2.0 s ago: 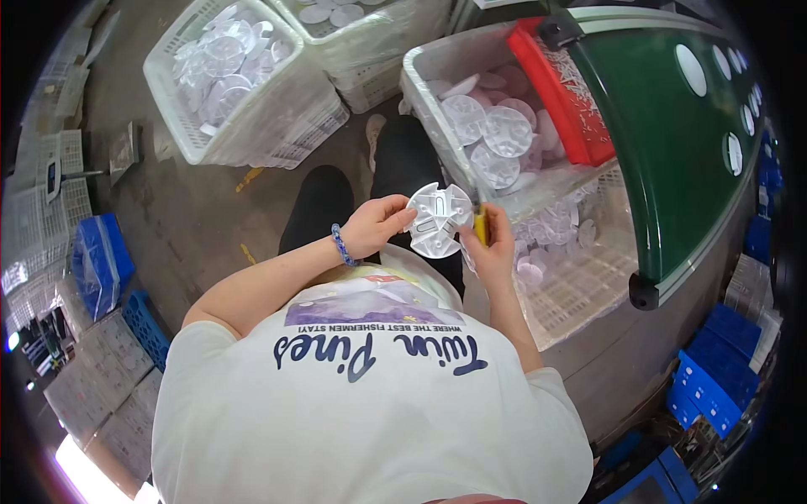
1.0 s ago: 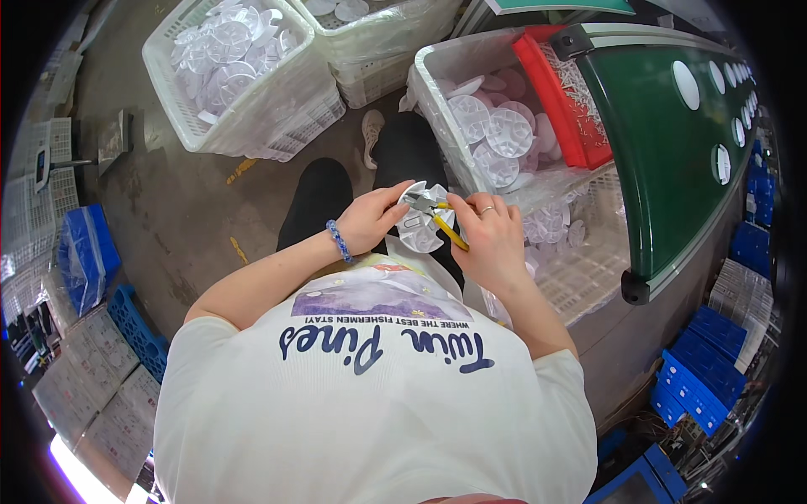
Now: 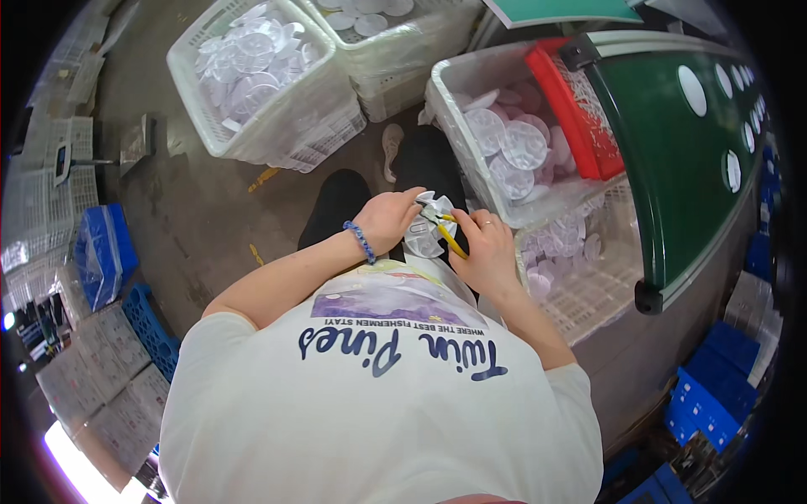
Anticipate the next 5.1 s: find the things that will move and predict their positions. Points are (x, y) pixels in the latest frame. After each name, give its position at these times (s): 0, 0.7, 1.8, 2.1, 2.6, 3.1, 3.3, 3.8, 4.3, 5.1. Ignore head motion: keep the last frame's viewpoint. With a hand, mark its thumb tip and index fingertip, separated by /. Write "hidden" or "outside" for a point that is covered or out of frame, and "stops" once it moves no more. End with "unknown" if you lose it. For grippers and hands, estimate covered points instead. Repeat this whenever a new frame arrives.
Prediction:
yellow-handled cutting pliers: (441, 224) (444, 228) (557, 258) (463, 261) (501, 209) (462, 211) (488, 207) (446, 216) (440, 224) (592, 159)
notched white plastic disc: (429, 224) (407, 215) hidden hidden hidden hidden hidden hidden hidden hidden
notched white plastic disc: hidden hidden hidden (495, 222) (453, 208) (433, 251) (438, 217) (436, 212) (421, 226) hidden
left hand: (416, 209)/(423, 192) (384, 190)/(388, 191) (405, 189)/(416, 193) (466, 213)/(466, 223) (423, 205)/(424, 212) (434, 219)/(437, 217) (423, 199)/(430, 192) (422, 207)/(429, 182) (411, 197)/(413, 193) (345, 154)/(347, 169)
right hand: (462, 249)/(460, 214) (457, 250)/(455, 223) (550, 269)/(562, 256) (484, 258)/(485, 245) (485, 217)/(493, 201) (456, 233)/(453, 211) (477, 227)/(487, 190) (467, 246)/(460, 202) (457, 248)/(449, 213) (585, 173)/(602, 145)

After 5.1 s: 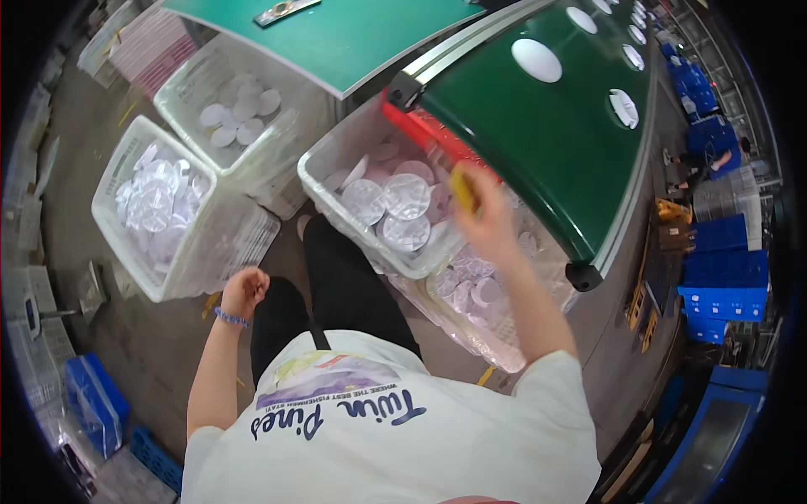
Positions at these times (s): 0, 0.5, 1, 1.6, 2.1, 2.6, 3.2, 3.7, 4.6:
yellow-handled cutting pliers: (459, 186) (562, 59) (328, 273) (346, 300) (339, 309) (332, 302) (372, 296) (379, 294) (607, 102)
round white plastic disc: (536, 59) (530, 54) (336, 215) (328, 296) (333, 305) (329, 307) (335, 296) (232, 112) hidden
left hand: (254, 270)/(260, 282) (256, 285)/(261, 302) (292, 271)/(309, 258) (322, 307)/(322, 286) (324, 316)/(319, 289) (306, 300)/(309, 296) (312, 294)/(316, 297) (239, 155)/(246, 155) (260, 316)/(268, 306)
right hand: (457, 203)/(463, 168) (540, 53)/(569, 64) (342, 258)/(346, 251) (377, 311)/(346, 285) (375, 318)/(340, 296) (347, 319)/(338, 304) (376, 313)/(370, 284) (379, 318)/(377, 286) (614, 119)/(619, 111)

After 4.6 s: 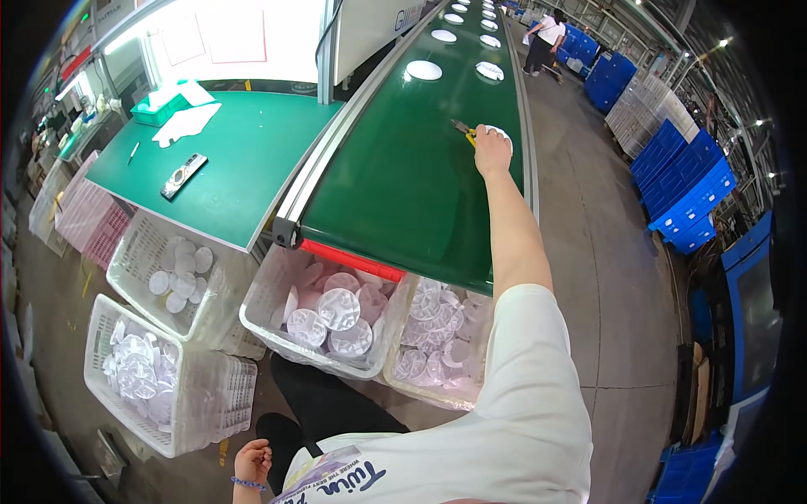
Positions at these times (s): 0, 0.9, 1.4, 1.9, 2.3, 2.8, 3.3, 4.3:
yellow-handled cutting pliers: (469, 134) (317, 378) (320, 417) (318, 417) (317, 418) (327, 422) (360, 396) (416, 383)
notched white plastic disc: (497, 137) (314, 436) (305, 424) (305, 424) (307, 425) (315, 430) (107, 334) hidden
left hand: (261, 452)/(264, 443) (295, 414)/(296, 410) (301, 417)/(297, 398) (306, 422)/(297, 399) (303, 419)/(299, 402) (300, 412)/(303, 413) (139, 341)/(138, 336) (323, 279)/(323, 264)
right hand: (482, 145)/(483, 134) (321, 403)/(315, 384) (356, 419)/(319, 406) (354, 423)/(319, 404) (350, 421)/(317, 404) (350, 420)/(322, 409) (376, 410)/(357, 387) (422, 393)/(419, 371)

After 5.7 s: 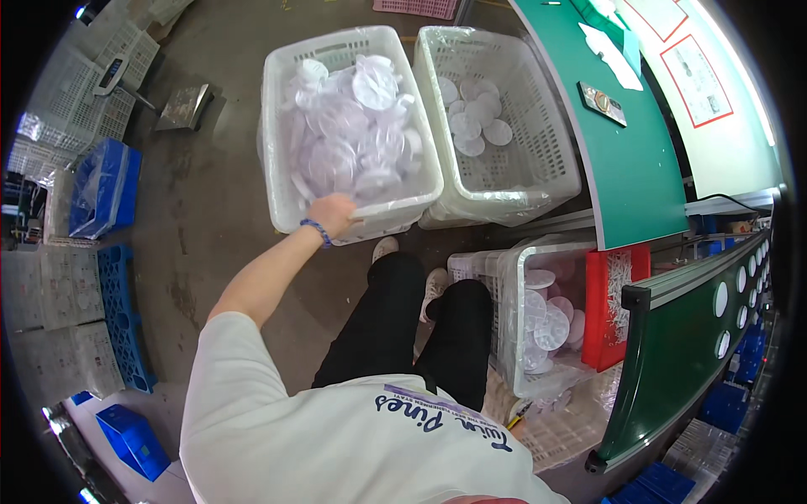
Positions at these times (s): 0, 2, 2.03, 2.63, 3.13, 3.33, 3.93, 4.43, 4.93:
yellow-handled cutting pliers: (517, 415) (513, 430) stops
left hand: (363, 212)/(350, 206) (371, 117)/(374, 91) (371, 115)/(371, 91) (319, 79)/(312, 62) (373, 224)/(372, 211) (375, 202)/(368, 194) (372, 206)/(360, 200) (371, 211)/(364, 202) (290, 129)/(287, 117)

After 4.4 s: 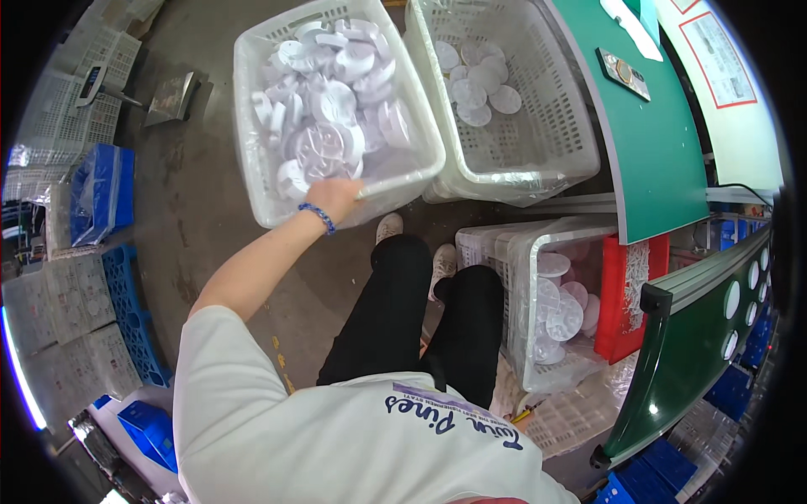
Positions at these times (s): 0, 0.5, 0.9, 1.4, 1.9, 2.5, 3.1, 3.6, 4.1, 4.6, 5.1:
yellow-handled cutting pliers: (522, 415) (525, 415) (527, 417) (526, 413) (528, 427) (520, 430) (519, 416) (555, 385) (559, 421) (511, 414) (482, 393)
notched white plastic disc: hidden hidden hidden hidden hidden hidden hidden hidden (541, 403) (487, 393) (475, 382)
left hand: (364, 198)/(356, 189) (271, 116)/(267, 104) (286, 87)/(287, 81) (285, 61)/(270, 60) (282, 41)/(281, 33) (340, 51)/(345, 43) (334, 70)/(344, 50) (337, 286)/(352, 269) (485, 398)/(507, 381) (483, 395)/(503, 363) (460, 388)/(481, 351)
right hand: (509, 420)/(532, 409) (511, 419)/(533, 410) (512, 422)/(534, 415) (513, 394)/(538, 386) (505, 415)/(525, 407) (511, 412)/(531, 405) (506, 417)/(526, 410) (541, 375)/(543, 380) (545, 416)/(552, 412) (503, 425)/(528, 408) (492, 416)/(508, 393)

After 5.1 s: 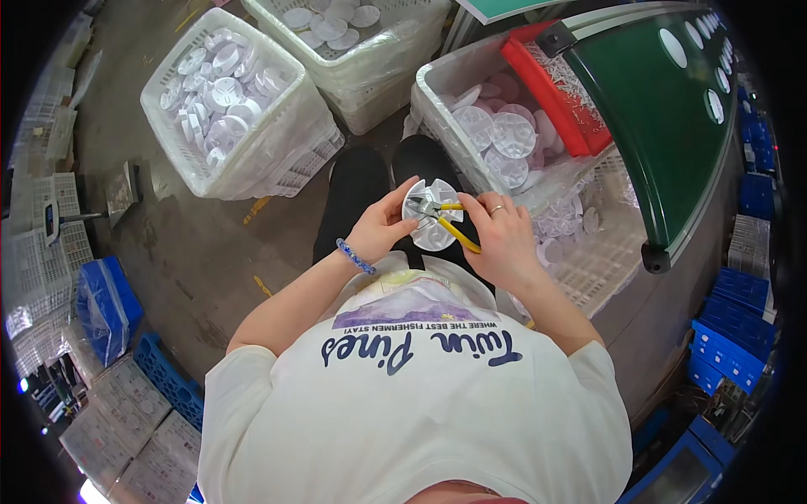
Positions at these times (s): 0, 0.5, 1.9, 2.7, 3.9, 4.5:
yellow-handled cutting pliers: (441, 217) (449, 197) (560, 195) hidden (477, 183) (484, 190)
notched white plastic disc: (431, 214) (433, 193) (439, 221) (415, 224) (424, 232) (427, 234)
left hand: (418, 225)/(418, 181) (421, 172)/(426, 159) (432, 197)/(439, 195) (410, 197)/(418, 198) (442, 184)/(453, 151) (446, 181)/(457, 152)
right hand: (474, 242)/(466, 200) (465, 222)/(468, 189) (549, 201)/(560, 206) (559, 183)/(552, 179) (501, 209)/(496, 168) (507, 211)/(499, 174)

